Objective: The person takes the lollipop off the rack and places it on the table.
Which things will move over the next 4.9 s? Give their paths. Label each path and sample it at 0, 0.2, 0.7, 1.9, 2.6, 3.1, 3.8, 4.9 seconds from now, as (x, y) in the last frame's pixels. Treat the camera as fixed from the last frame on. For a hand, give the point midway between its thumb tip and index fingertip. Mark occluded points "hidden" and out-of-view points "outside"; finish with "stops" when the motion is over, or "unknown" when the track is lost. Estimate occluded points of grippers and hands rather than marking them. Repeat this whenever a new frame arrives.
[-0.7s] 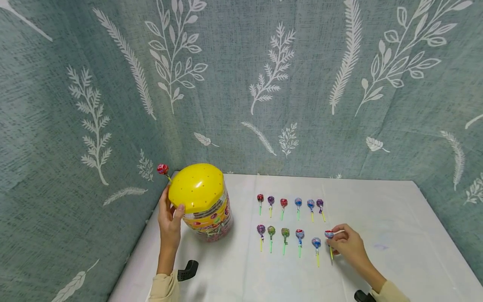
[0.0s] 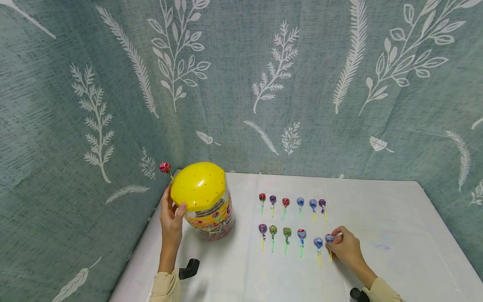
red-wrapped lollipop with yellow stick: (166, 169) (166, 169) (166, 169) (166, 169) (166, 169) (166, 169) (165, 169) (185, 153)
right hand: (322, 239) (324, 236) (318, 224) (260, 185) (219, 171) (187, 167) (158, 170) (181, 153)

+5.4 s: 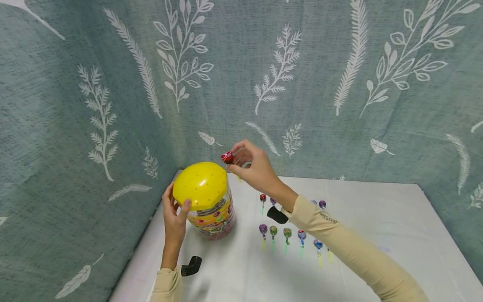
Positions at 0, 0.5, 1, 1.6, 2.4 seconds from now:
red-wrapped lollipop with yellow stick: (229, 159) (264, 170) (279, 174) (300, 181) (326, 204)
right hand: (224, 160) (257, 171) (274, 175) (294, 183) (319, 204)

